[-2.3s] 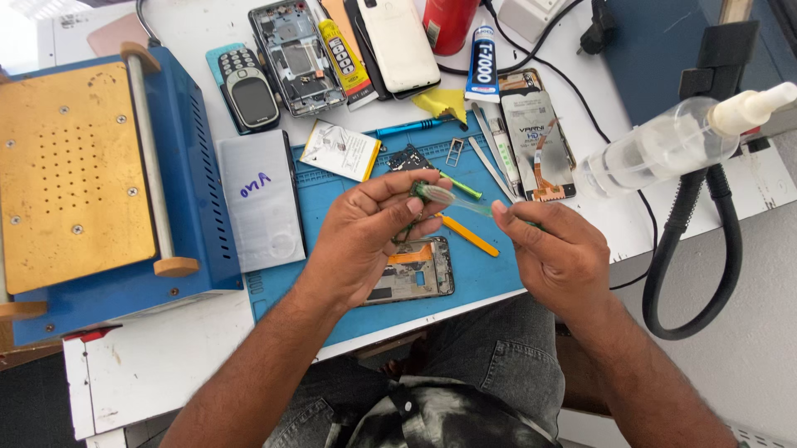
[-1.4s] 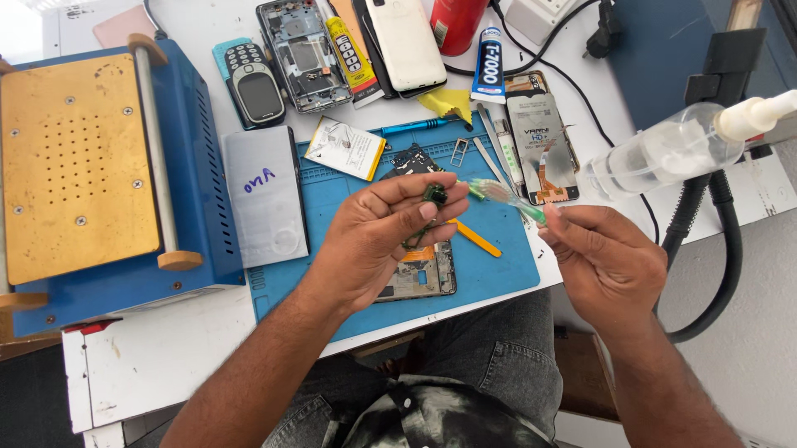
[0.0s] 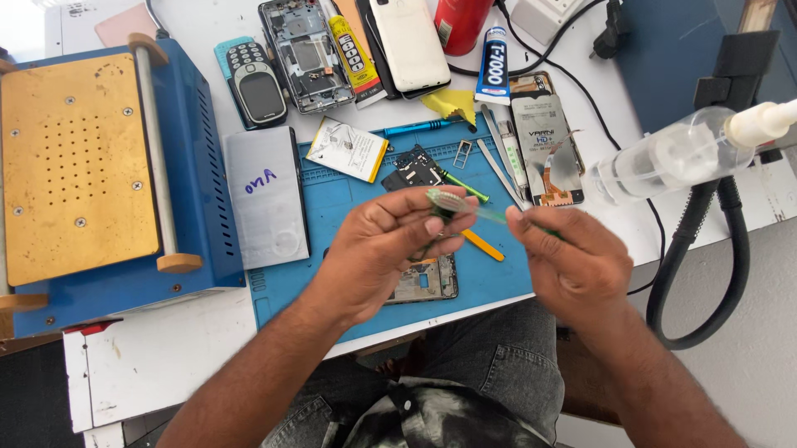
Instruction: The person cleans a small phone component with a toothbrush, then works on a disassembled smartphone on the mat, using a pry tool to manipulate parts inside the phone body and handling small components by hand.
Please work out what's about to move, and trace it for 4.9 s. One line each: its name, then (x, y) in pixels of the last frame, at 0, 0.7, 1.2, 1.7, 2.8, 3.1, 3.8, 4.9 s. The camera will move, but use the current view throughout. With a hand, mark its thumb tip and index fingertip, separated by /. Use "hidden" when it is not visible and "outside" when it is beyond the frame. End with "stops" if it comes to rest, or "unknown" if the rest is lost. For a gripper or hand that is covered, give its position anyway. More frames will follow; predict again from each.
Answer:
green toothbrush: (498, 218) (475, 218) (485, 208) (480, 231) (526, 178) (517, 193) (523, 196) (523, 196)
small green circuit board: (438, 218) (423, 213) (415, 206) (404, 208) (407, 209) (422, 224) (458, 257) (445, 262)
left hand: (439, 217)/(461, 196) (404, 179)/(438, 172) (416, 191)/(429, 165) (389, 165)/(435, 167) (410, 191)/(433, 176) (515, 396)/(531, 374) (456, 250)/(459, 244) (424, 243)/(431, 232)
right hand: (519, 227)/(510, 212) (505, 238)/(482, 215) (509, 231)/(498, 209) (491, 246)/(485, 222) (533, 194)/(528, 168) (523, 216)/(523, 189) (471, 283)/(481, 251) (453, 269)/(453, 251)

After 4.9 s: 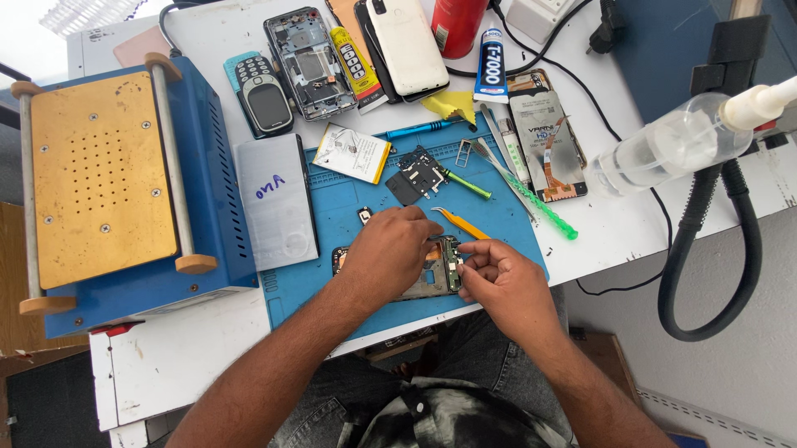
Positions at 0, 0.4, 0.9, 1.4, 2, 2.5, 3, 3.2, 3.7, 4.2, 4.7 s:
small green circuit board: (453, 263) (453, 263) (458, 263) (451, 265) (449, 262) (450, 263) (473, 230) (440, 186) (424, 165) stops
yellow cleaning cloth: (451, 105) (451, 105) (451, 105) (451, 105) (451, 105) (451, 105) (451, 105) (451, 105) (454, 106) (475, 144) (487, 143)
left hand: (432, 244)/(438, 234) (434, 250)/(448, 232) (437, 247)/(443, 237) (431, 246)/(447, 237) (434, 250)/(438, 237) (433, 248)/(437, 237) (457, 257)/(457, 220) (434, 213)/(435, 186) (424, 188)/(424, 176) (420, 187)/(419, 171) (428, 189)/(429, 178)
right hand: (461, 269)/(460, 252) (463, 274)/(461, 249) (468, 275)/(467, 255) (462, 278)/(460, 260) (445, 298)/(451, 267) (450, 299)/(451, 255) (475, 240)/(488, 222) (486, 146)/(489, 144) (480, 116)/(487, 113) (499, 121)/(494, 114) (506, 145)/(512, 124)

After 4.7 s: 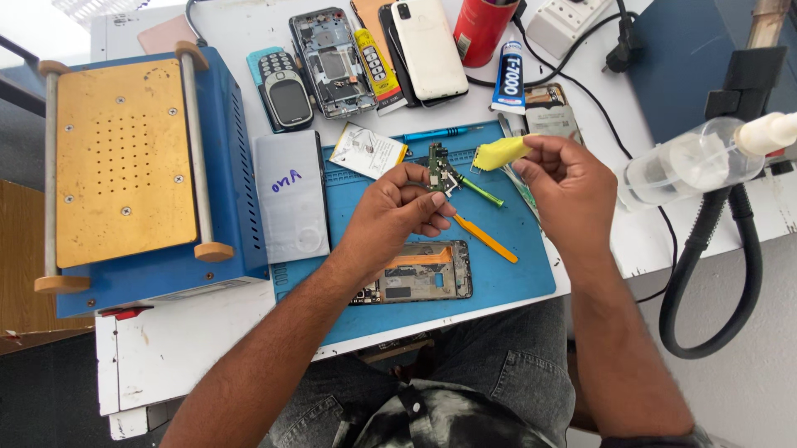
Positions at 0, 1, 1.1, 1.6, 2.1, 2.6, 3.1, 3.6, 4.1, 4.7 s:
small green circuit board: (437, 171) (429, 183) (432, 185) (422, 176) (415, 175) (412, 176) (411, 176) (410, 176) (418, 179) (418, 177)
tiny black rubber piece: hidden (445, 218) (446, 216) (456, 203) (456, 204) (454, 207) (454, 206) (451, 204) (461, 208) (456, 208)
left hand: (438, 194)/(440, 183) (435, 200)/(439, 196) (437, 202)/(440, 197) (440, 204)/(455, 193) (449, 214)/(450, 200) (444, 212)/(446, 205) (446, 213)/(446, 205) (444, 210)/(444, 209) (451, 219)/(456, 205) (450, 215)/(450, 206)
right hand: (517, 156)/(524, 136) (460, 222)/(457, 205) (463, 216)/(460, 200) (466, 207)/(459, 201) (472, 205)/(456, 206) (454, 216)/(453, 214) (458, 219)/(465, 204) (456, 219)/(459, 204) (472, 209)/(474, 201) (464, 213)/(466, 199)

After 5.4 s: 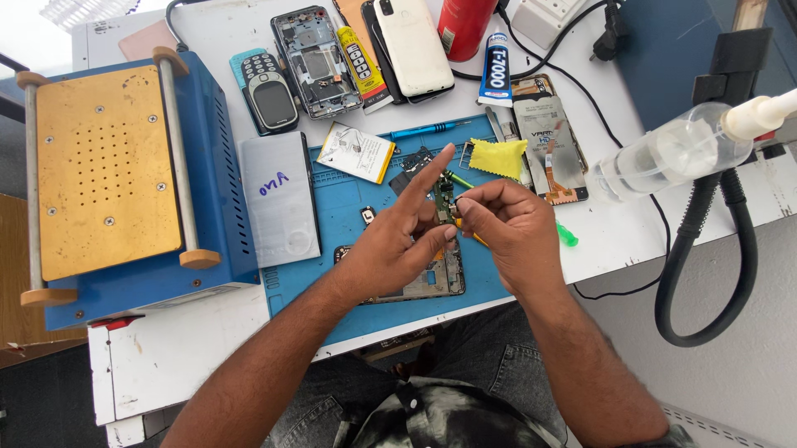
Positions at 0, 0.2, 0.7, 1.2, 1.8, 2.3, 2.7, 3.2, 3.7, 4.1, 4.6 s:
small green circuit board: (446, 202) (446, 203) (450, 209) (459, 227) (460, 233) (456, 232) (453, 236) (450, 234) (457, 216) (459, 233) (451, 241)
tiny black rubber piece: (456, 207) (454, 208) (470, 210) (467, 234) hidden hidden hidden hidden (461, 220) (463, 228) (465, 240)
left hand: (454, 233)/(446, 149) (454, 235)/(445, 148) (452, 233)/(454, 158) (451, 233)/(475, 189) (452, 237)/(477, 198) (453, 236)/(472, 202) (446, 229)/(472, 200) (447, 228)/(469, 195) (453, 229)/(461, 167) (447, 237)/(448, 234) (444, 240)/(450, 236)
right hand: (468, 204)/(465, 199) (465, 204)/(464, 201) (480, 218)/(481, 204) (475, 241)/(475, 240) (465, 250)/(472, 246) (464, 245)/(463, 238) (464, 240)/(466, 219) (473, 231)/(471, 214) (473, 226)/(467, 221) (470, 241)/(479, 223) (467, 250)/(478, 237)

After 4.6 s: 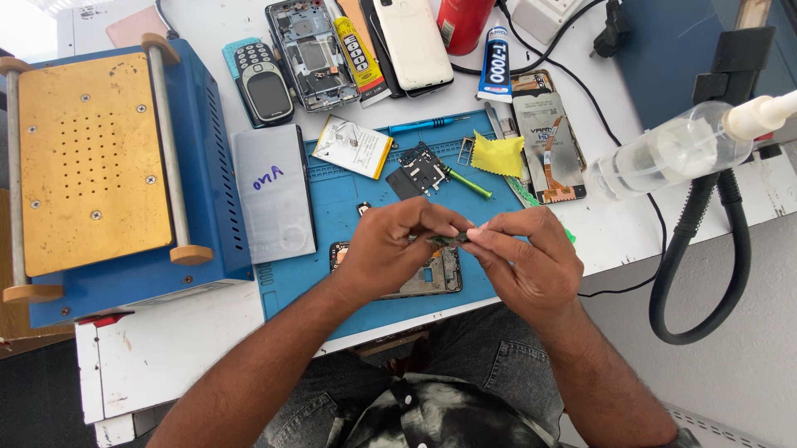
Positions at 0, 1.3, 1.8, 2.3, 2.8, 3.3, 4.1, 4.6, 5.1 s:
small green circuit board: (448, 238) (452, 241) (450, 238) (452, 227) (450, 219) (456, 238) (456, 244) stops
left hand: (440, 237)/(447, 233) (449, 241)/(439, 236) (450, 238)/(443, 233) (453, 237)/(436, 230) (452, 231)/(440, 222) (452, 243)/(451, 228) (445, 236)/(487, 199) (445, 235)/(489, 214) (446, 234)/(490, 210)
right hand: (464, 247)/(476, 234) (457, 253)/(466, 232) (462, 250)/(467, 233) (466, 247)/(476, 224) (467, 242)/(474, 234) (479, 247)/(488, 234) (479, 252)/(485, 241) (469, 259)/(473, 251) (476, 254)/(479, 244)

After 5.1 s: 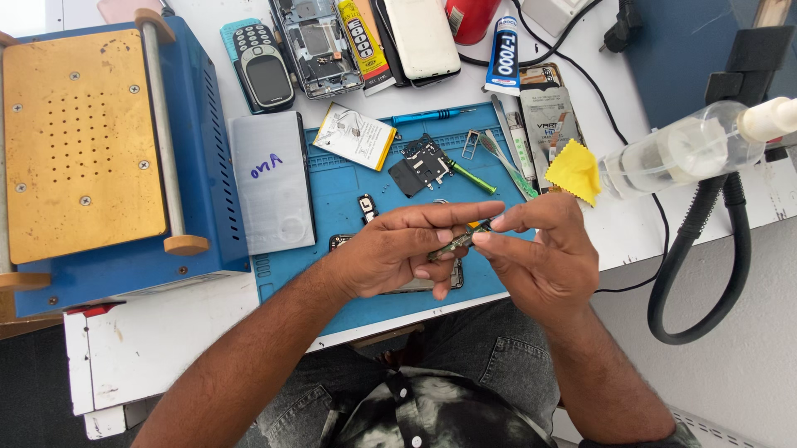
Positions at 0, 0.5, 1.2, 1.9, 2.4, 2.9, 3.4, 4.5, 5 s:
small green circuit board: (460, 241) (457, 243) (471, 232) (474, 236) (475, 237) (472, 236) (472, 234) (471, 227) (472, 211)
tiny black rubber piece: hidden hidden (482, 243) (484, 243) (488, 242) hidden hidden hidden (491, 222)
left hand: (448, 229)/(492, 206) (450, 230)/(495, 209) (458, 226)/(495, 196) (463, 226)/(501, 203) (464, 229)/(504, 205) (464, 226)/(500, 202) (465, 226)/(496, 203) (466, 222)/(484, 188) (463, 224)/(478, 168)
right hand: (476, 250)/(481, 240) (475, 249)/(479, 239) (491, 248)/(499, 238) (490, 246)/(500, 237) (492, 245)/(502, 233) (485, 240)/(490, 228) (482, 245)/(485, 235) (484, 239)/(485, 225) (495, 232)/(500, 221)

